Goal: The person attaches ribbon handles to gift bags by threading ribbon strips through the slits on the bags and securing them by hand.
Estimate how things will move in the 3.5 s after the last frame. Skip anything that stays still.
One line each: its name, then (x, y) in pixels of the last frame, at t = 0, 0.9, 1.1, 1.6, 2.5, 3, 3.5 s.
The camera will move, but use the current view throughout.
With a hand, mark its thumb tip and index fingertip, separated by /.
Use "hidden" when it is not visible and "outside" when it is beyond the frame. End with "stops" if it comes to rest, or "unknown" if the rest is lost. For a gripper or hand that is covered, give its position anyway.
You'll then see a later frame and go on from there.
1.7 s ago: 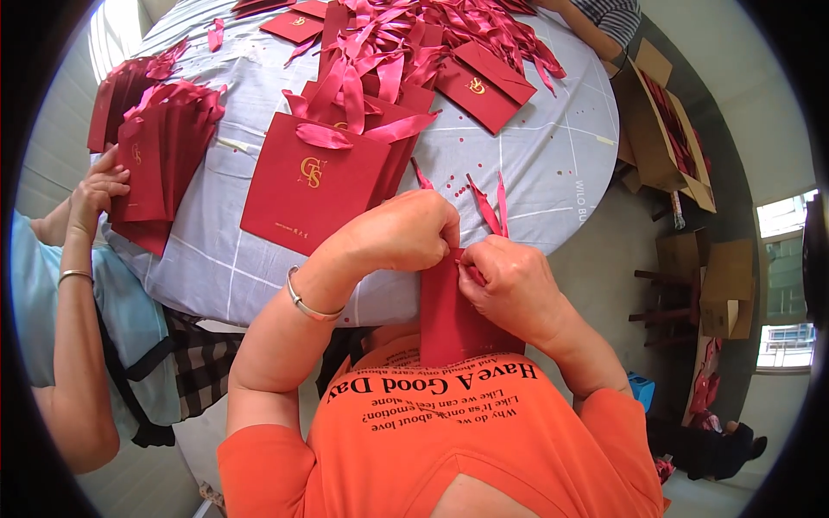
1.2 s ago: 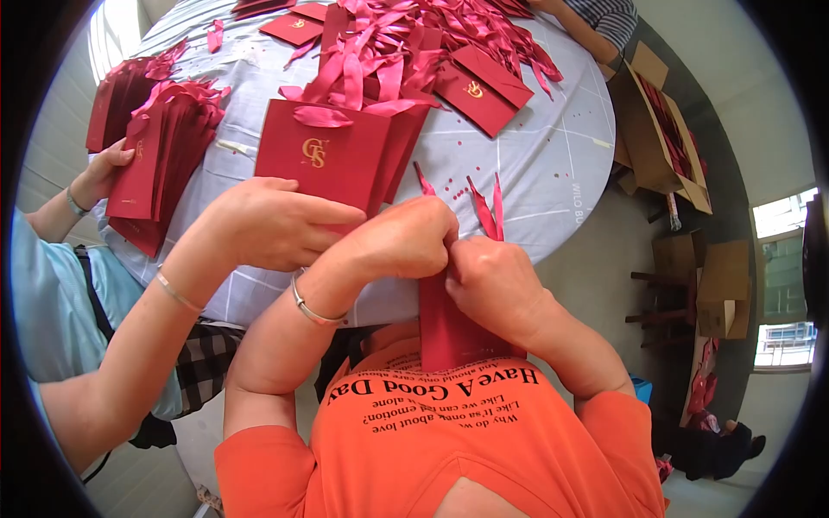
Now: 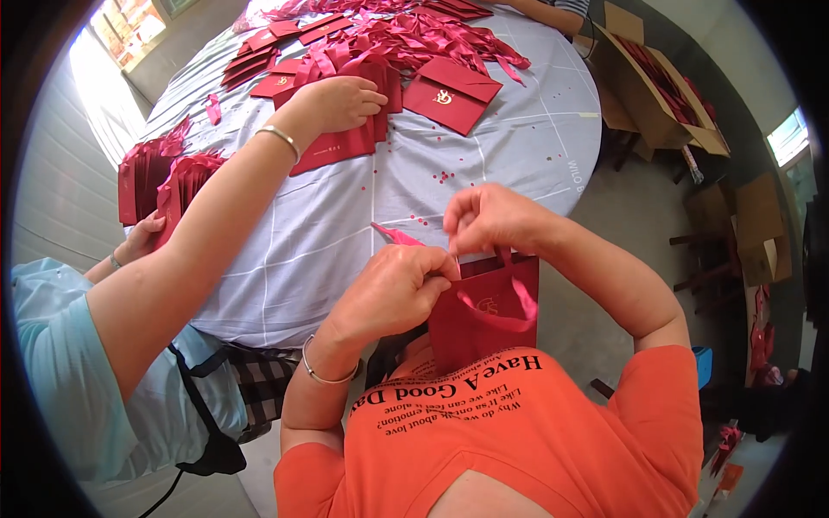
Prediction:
red gift bag with gold logo: (483, 315) (490, 185) (317, 48) (303, 144) (317, 120) (308, 142) (308, 142)
red gift bag with gold logo: (451, 96) (451, 96) (451, 96) (451, 96) (465, 87) (443, 95) (428, 119)
pink satin ribbon: (505, 320) (485, 124) outside (298, 112) (308, 82) (301, 111) (301, 111)
left hand: (445, 281)/(452, 274) (368, 222)/(363, 198) (312, 201)/(294, 181) (342, 181)/(266, 143) (327, 131)/(261, 115) (397, 140)/(372, 95) (395, 147)/(383, 129)
right hand: (461, 252)/(453, 234) (534, 120)/(532, 126) (399, 6)/(395, 8) (383, 100)/(410, 79) (389, 92)/(409, 70) (451, 98)/(486, 73) (430, 138)/(488, 91)

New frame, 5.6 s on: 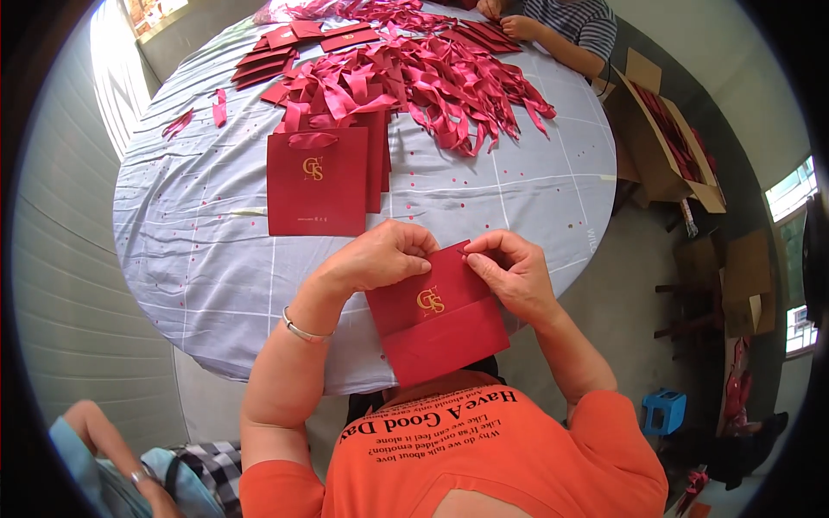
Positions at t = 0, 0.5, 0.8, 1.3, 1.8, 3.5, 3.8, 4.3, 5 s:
red gift bag with gold logo: (437, 315) (434, 322) (434, 323) (434, 324) (432, 332) (433, 362) (435, 360) (431, 352) (431, 342)
pink satin ribbon: (469, 258) (493, 270) (493, 270) (475, 282) (512, 335) (473, 341) (472, 341) (467, 331) (465, 307)
left hand: (427, 267)/(434, 262) (435, 270)/(444, 268) (433, 272)/(446, 267) (435, 275)/(446, 269) (432, 275)/(438, 271) (450, 329)/(453, 316) (450, 326)/(448, 311) (445, 311)/(443, 302) (439, 291)/(442, 279)
right hand: (470, 258)/(468, 250) (471, 268)/(469, 257) (475, 266)/(474, 260) (466, 275)/(464, 268) (449, 273)/(455, 266) (468, 317)/(433, 306) (467, 317)/(433, 306) (459, 273)/(443, 246) (476, 224)/(478, 216)

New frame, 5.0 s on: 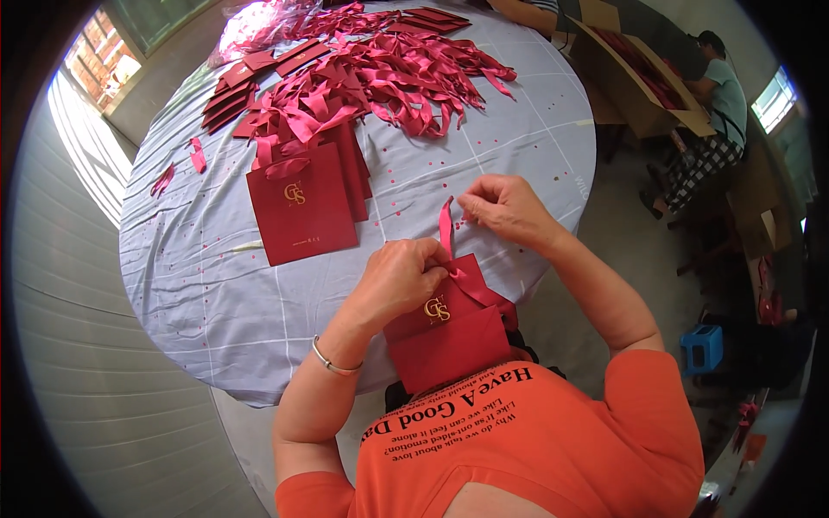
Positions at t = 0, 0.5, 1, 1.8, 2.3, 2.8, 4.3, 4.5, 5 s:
red gift bag with gold logo: (444, 325) (444, 326) (447, 327) (447, 326) (447, 332) (459, 332) (454, 357) stops
pink satin ribbon: (469, 284) (470, 282) (463, 273) (477, 258) (456, 251) (486, 254) (474, 270) (438, 315) (473, 259)
left hand: (440, 274)/(440, 262) (439, 272)/(442, 262) (443, 269)/(441, 262) (432, 271)/(437, 259) (419, 285)/(425, 273) (416, 295)/(430, 285) (418, 309)/(425, 304) stops
right hand: (460, 202)/(462, 194) (433, 206)/(438, 190) (472, 279)/(487, 264) (524, 238)/(516, 229) (457, 272)/(448, 265) (476, 272)/(470, 263) (448, 314)/(447, 313) (445, 315)/(445, 312) (434, 315)/(443, 314)

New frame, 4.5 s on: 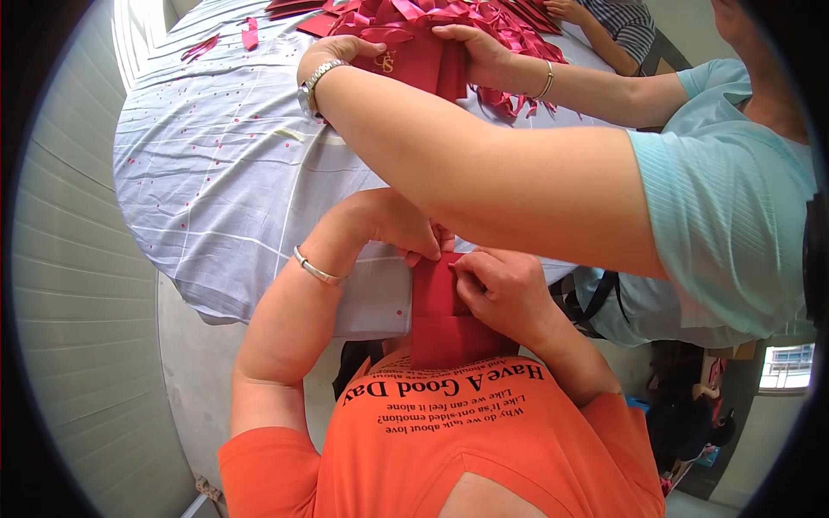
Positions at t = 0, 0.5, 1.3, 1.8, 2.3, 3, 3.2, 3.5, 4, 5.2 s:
red gift bag with gold logo: (455, 316) (445, 315) (470, 304) (469, 311) (466, 304) (427, 291) (450, 290) (432, 291) (438, 269) (422, 227)
pink satin ribbon: (456, 267) (504, 227) (501, 292) (495, 319) (467, 260) (456, 248) (460, 249) (445, 246) (472, 203) (422, 140)
left hand: (432, 258)/(438, 256) (429, 255)/(435, 254) (437, 267)/(437, 261) (430, 272)/(427, 261) (425, 262)/(431, 253) (433, 242)/(441, 211) (444, 323)/(455, 254) (423, 337)/(459, 278) (393, 291)/(433, 238) (410, 180)/(404, 176)
right hand: (462, 270)/(465, 266) (446, 268)/(455, 270) (475, 237)/(463, 225) (446, 265)/(425, 250) (480, 164)/(482, 139) (480, 253)/(481, 249) (488, 238)/(488, 231) (501, 214)/(499, 207) (523, 186)/(516, 184) (492, 149)/(495, 143)

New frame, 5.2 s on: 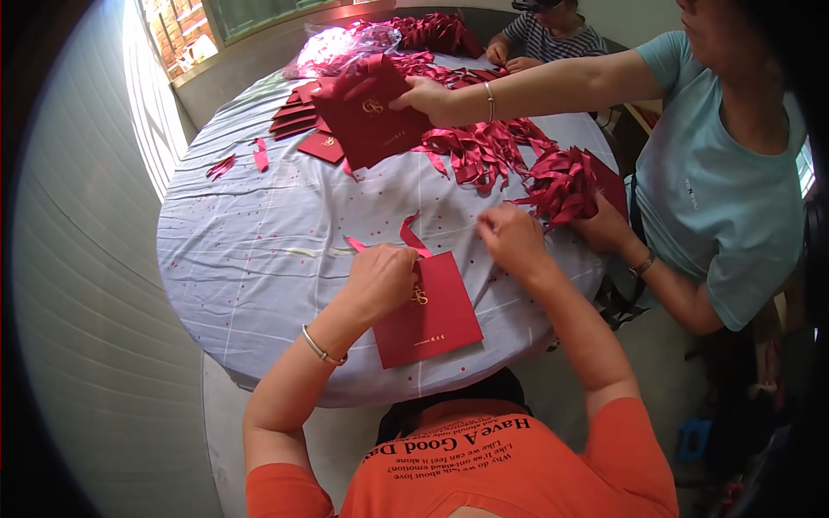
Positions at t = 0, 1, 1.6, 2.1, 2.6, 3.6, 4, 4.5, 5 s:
red gift bag with gold logo: (425, 311) (427, 321) (426, 323) (424, 322) (419, 328) (428, 336) (431, 342) (434, 344) (431, 352)
pink satin ribbon: (412, 237) (409, 241) (406, 241) (407, 241) (405, 240) (417, 244) (371, 276) (379, 279) (379, 273)
pink satin ribbon: hidden (483, 220) (470, 223) (469, 220) (467, 225) (476, 275) (479, 280) (479, 292) (463, 274)
left hand: (408, 273)/(403, 270) (416, 280)/(415, 267) (418, 276)/(419, 273) (419, 273)/(417, 273) (418, 274)/(416, 274) (434, 289)/(428, 283) (433, 300)/(432, 299) (443, 302)/(437, 303) (441, 305)/(434, 296)
right hand: (476, 230)/(479, 223) (478, 269)/(478, 262) (450, 272)/(447, 265) (447, 274)/(442, 269) (430, 280)/(434, 281) (441, 281)/(435, 278) (441, 299)/(442, 290) (448, 302)/(444, 292) (445, 234)/(453, 223)

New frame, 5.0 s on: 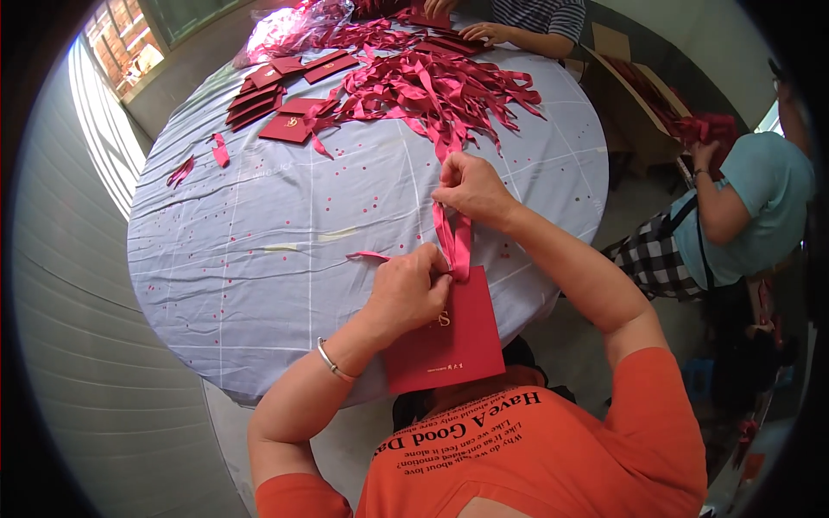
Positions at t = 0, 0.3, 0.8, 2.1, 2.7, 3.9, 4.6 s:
pink satin ribbon: (370, 255) (370, 256) (369, 254) (368, 254) (356, 249) (428, 224) (430, 224)
pink satin ribbon: (461, 242) (463, 241) (468, 239) (508, 251) (443, 236) (423, 247) (425, 245)
left hand: (444, 279)/(435, 271) (445, 277)/(436, 270) (444, 279)/(442, 269) (441, 273)/(446, 264) (428, 267)/(432, 249) (392, 284)/(402, 286) (394, 286)/(402, 288)
right hand: (435, 201)/(442, 188) (428, 189)/(440, 180) (496, 255)/(481, 248) (554, 245)/(554, 222) (452, 265)/(446, 254) (431, 283)/(422, 277) (423, 290)/(419, 285)

